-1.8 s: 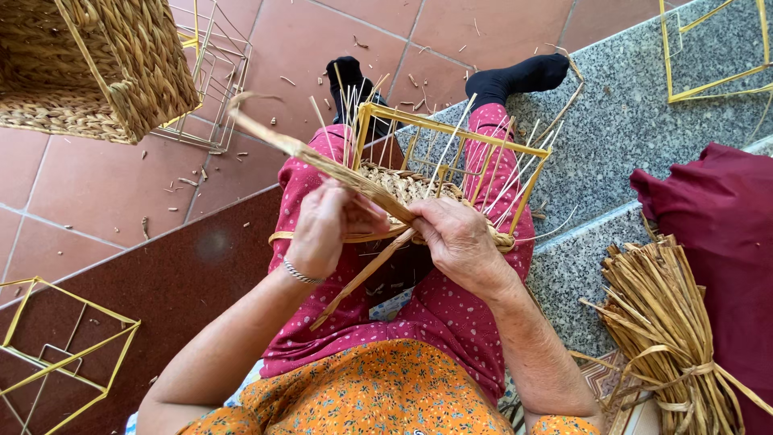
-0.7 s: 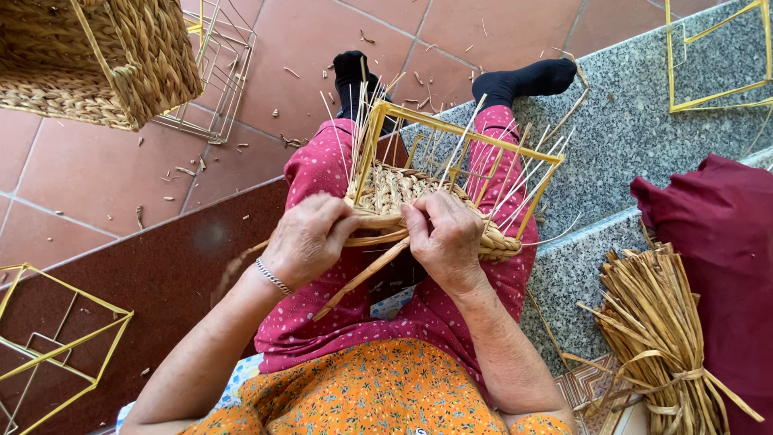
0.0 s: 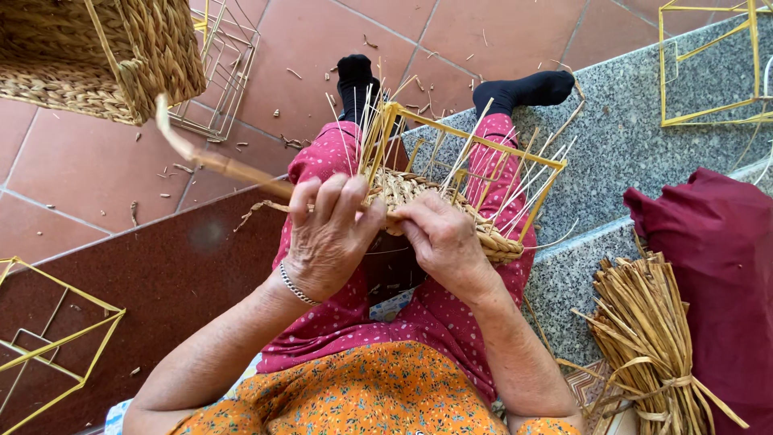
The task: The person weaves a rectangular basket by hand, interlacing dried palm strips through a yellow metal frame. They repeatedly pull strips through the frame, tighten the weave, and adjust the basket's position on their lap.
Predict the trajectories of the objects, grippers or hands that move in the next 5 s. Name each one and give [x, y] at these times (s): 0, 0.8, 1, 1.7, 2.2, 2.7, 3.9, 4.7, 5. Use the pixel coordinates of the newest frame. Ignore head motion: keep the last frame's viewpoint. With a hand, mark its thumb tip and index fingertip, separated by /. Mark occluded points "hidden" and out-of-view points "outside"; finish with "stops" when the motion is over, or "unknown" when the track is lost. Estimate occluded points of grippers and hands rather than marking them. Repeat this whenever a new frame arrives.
partly woven basket on yellow metal frame: [453, 185] [457, 185] [454, 187] [455, 185] [450, 184] [460, 199] [455, 190] [443, 190] [446, 188]
long dried palm strip: [326, 238] [289, 257] [347, 264] [339, 261] [308, 181] [389, 137] [258, 176] [217, 192] [218, 193]
left hand: [368, 223]/[371, 207] [380, 226]/[395, 231] [382, 237]/[380, 190] [367, 206]/[353, 198] [329, 212]/[336, 201] [376, 197]/[386, 187] [235, 146]/[263, 161] [199, 177]/[236, 177] [262, 190]/[295, 212]
right hand: [400, 222]/[396, 214] [404, 208]/[403, 199] [399, 217]/[396, 209] [399, 199]/[406, 198] [385, 215]/[385, 191] [392, 203]/[393, 189] [466, 262]/[490, 245] [398, 233]/[402, 213] [380, 209]/[373, 195]

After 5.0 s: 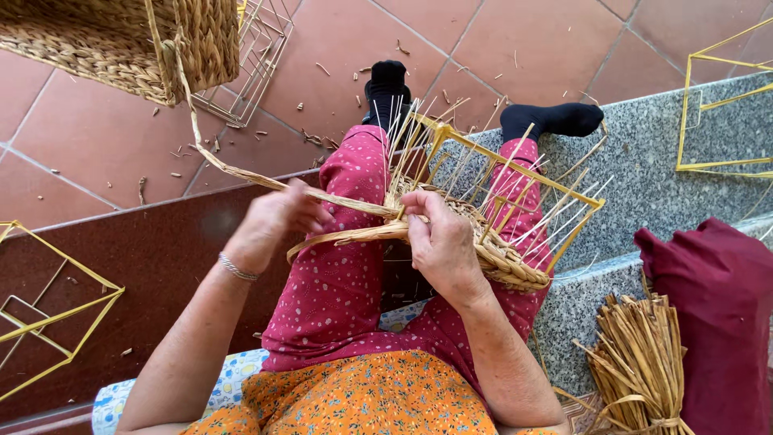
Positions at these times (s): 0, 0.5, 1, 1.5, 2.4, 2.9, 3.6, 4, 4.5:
partly woven basket on yellow metal frame: [483, 205] [481, 206] [493, 201] [473, 169] [462, 196] [456, 194] [468, 193] [461, 190] [454, 190]
long dried palm strip: [254, 178] [254, 185] [258, 161] [365, 271] [374, 303] [382, 301] [391, 359] [411, 349] [428, 323]
left hand: [298, 181]/[324, 206] [370, 208]/[368, 205] [371, 194]/[368, 165] [362, 179]/[335, 149] [481, 279]/[490, 270] [517, 247]/[509, 240] [510, 261]/[514, 247] [512, 252]/[503, 253] [500, 247]/[497, 245]
right hand: [414, 216]/[408, 201] [407, 208]/[406, 201] [407, 199]/[419, 196] [615, 234]/[648, 233] [534, 264]/[540, 249] [543, 260]/[544, 252] [526, 266]/[535, 257] [534, 247]/[540, 243] [586, 350]/[609, 343]

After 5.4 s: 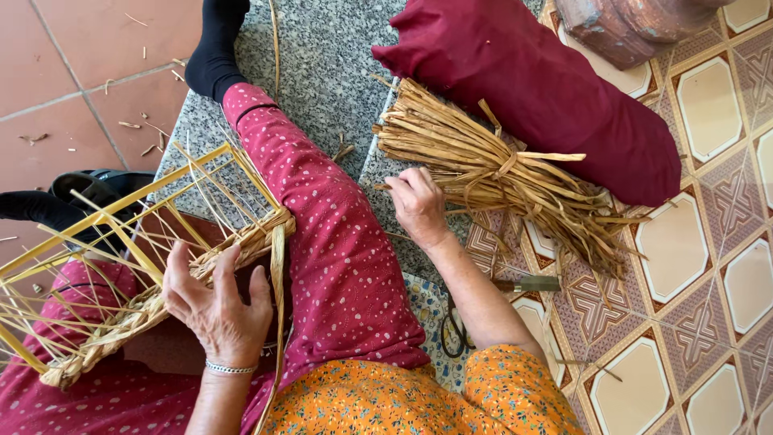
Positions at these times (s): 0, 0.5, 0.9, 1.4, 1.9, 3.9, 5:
tied bundle of dried palm strips: [495, 157] [495, 157] [471, 163] [494, 147] [482, 152] stops
long dried palm strip: [279, 344] [279, 344] [279, 344] [279, 344] [279, 344] [291, 368] [307, 340]
dried palm strip: [399, 186] [376, 220] [401, 201] [313, 190] [253, 257] hidden [139, 344]
left hand: [255, 272]/[233, 250] [371, 256]/[361, 205] [362, 209]/[374, 202] [188, 209]/[215, 208] [165, 276]/[173, 268] outside [277, 275]/[266, 254]
right hand: [389, 188]/[388, 182] [375, 222]/[377, 209] [458, 188]/[471, 142] [505, 157]/[506, 126] [309, 251]/[298, 227] [271, 218]/[262, 202] [255, 214]/[237, 215]

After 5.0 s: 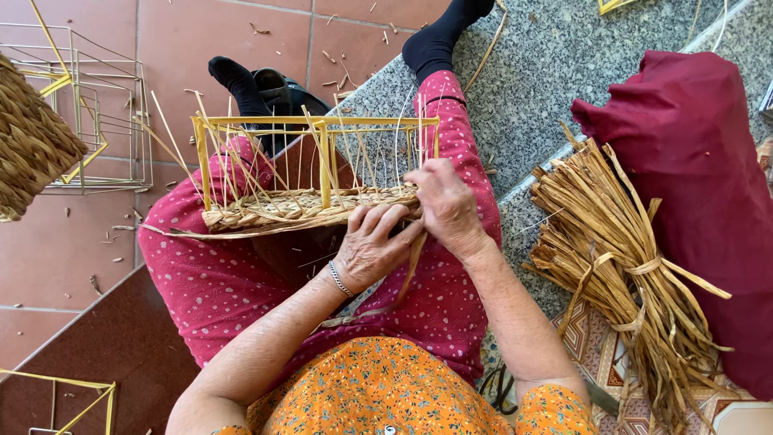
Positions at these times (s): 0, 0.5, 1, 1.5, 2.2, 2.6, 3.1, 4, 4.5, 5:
long dried palm strip: [380, 308] [315, 240] [314, 234] [261, 247] [262, 250] [196, 258] [258, 234] [249, 273] [282, 271] [282, 271]
dried palm strip: [284, 228] [270, 232] [279, 238] [361, 247] [289, 264] [239, 252] [314, 208] [255, 237] [250, 247] [250, 247]
left hand: [412, 244]/[420, 223] [390, 202]/[392, 190] [382, 200]/[395, 204] [357, 215]/[348, 207] [370, 234]/[369, 231] [335, 221]/[337, 205] [382, 188]/[378, 167] [342, 216]/[340, 211] [348, 206]/[321, 203] [337, 216]/[316, 213]
right hand: [422, 182]/[411, 175] [416, 200]/[409, 189] [413, 193]/[409, 187] [405, 208]/[408, 200] [400, 190]/[388, 180] [393, 208]/[389, 193] [399, 205]/[395, 193] [392, 191]/[397, 195] [500, 190]/[500, 184] [605, 190]/[603, 193]

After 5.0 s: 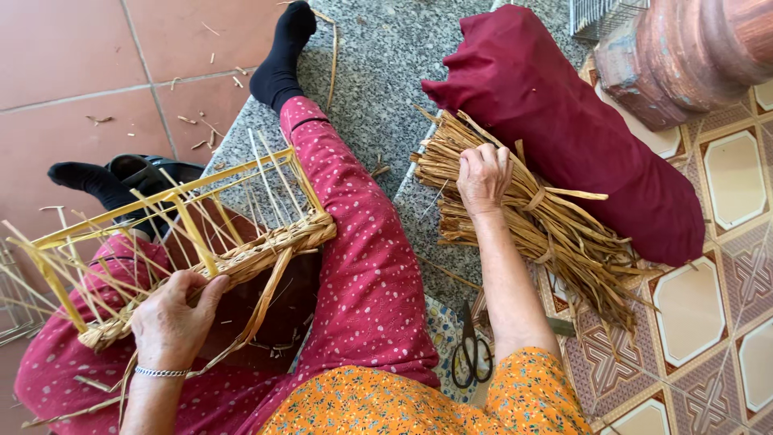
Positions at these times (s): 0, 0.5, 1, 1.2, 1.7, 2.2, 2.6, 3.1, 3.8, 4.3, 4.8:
partly woven basket on yellow metal frame: [193, 244] [170, 240] [184, 238] [177, 244] [183, 241] [181, 242] [173, 245] [182, 245] [183, 240] stops
wide dried palm strip: [477, 163] [356, 288] [153, 346] [62, 372] [109, 330] [114, 324] [121, 329] [130, 335] [98, 361] [80, 374] [86, 366]
left hand: [225, 281]/[203, 287] [220, 298]/[217, 273] unknown
right hand: [460, 156]/[460, 159] [264, 296]/[269, 289] [277, 246]/[268, 231] [275, 247]/[273, 242] [281, 239]/[283, 238] [261, 233]/[247, 234] [256, 255]/[245, 247] [268, 250]/[257, 243] [252, 256]/[254, 252] [253, 236]/[257, 234] [248, 250]/[232, 245]

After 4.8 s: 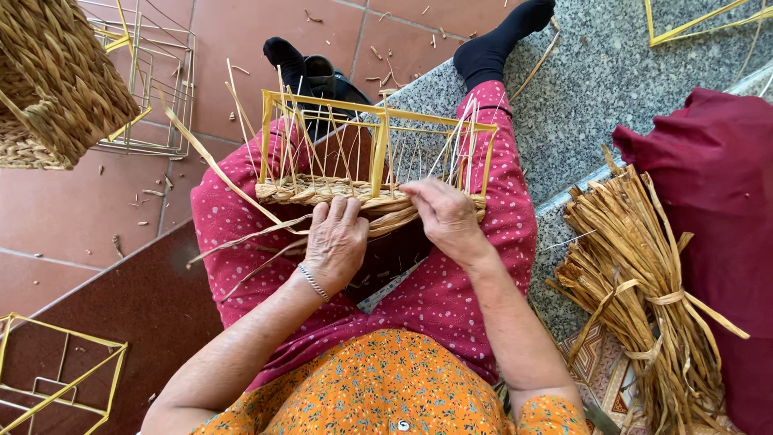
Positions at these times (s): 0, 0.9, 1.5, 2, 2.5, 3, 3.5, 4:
wide dried palm strip: [278, 221] [302, 170] [268, 190] [271, 216] [269, 191] [252, 199] stops
left hand: [358, 229]/[356, 221] [382, 181]/[385, 173] [355, 212]/[357, 183] [359, 218]/[350, 213] [357, 236]/[344, 234] [371, 213]/[379, 195] [374, 183]/[388, 173] [367, 190]/[365, 166]
right hand: [412, 199]/[405, 188] [412, 201]/[408, 192] [398, 209]/[399, 203] [396, 188]/[403, 197] [386, 192]/[379, 184] [390, 191]/[396, 171] [389, 188]/[387, 188] [395, 197]/[394, 180]

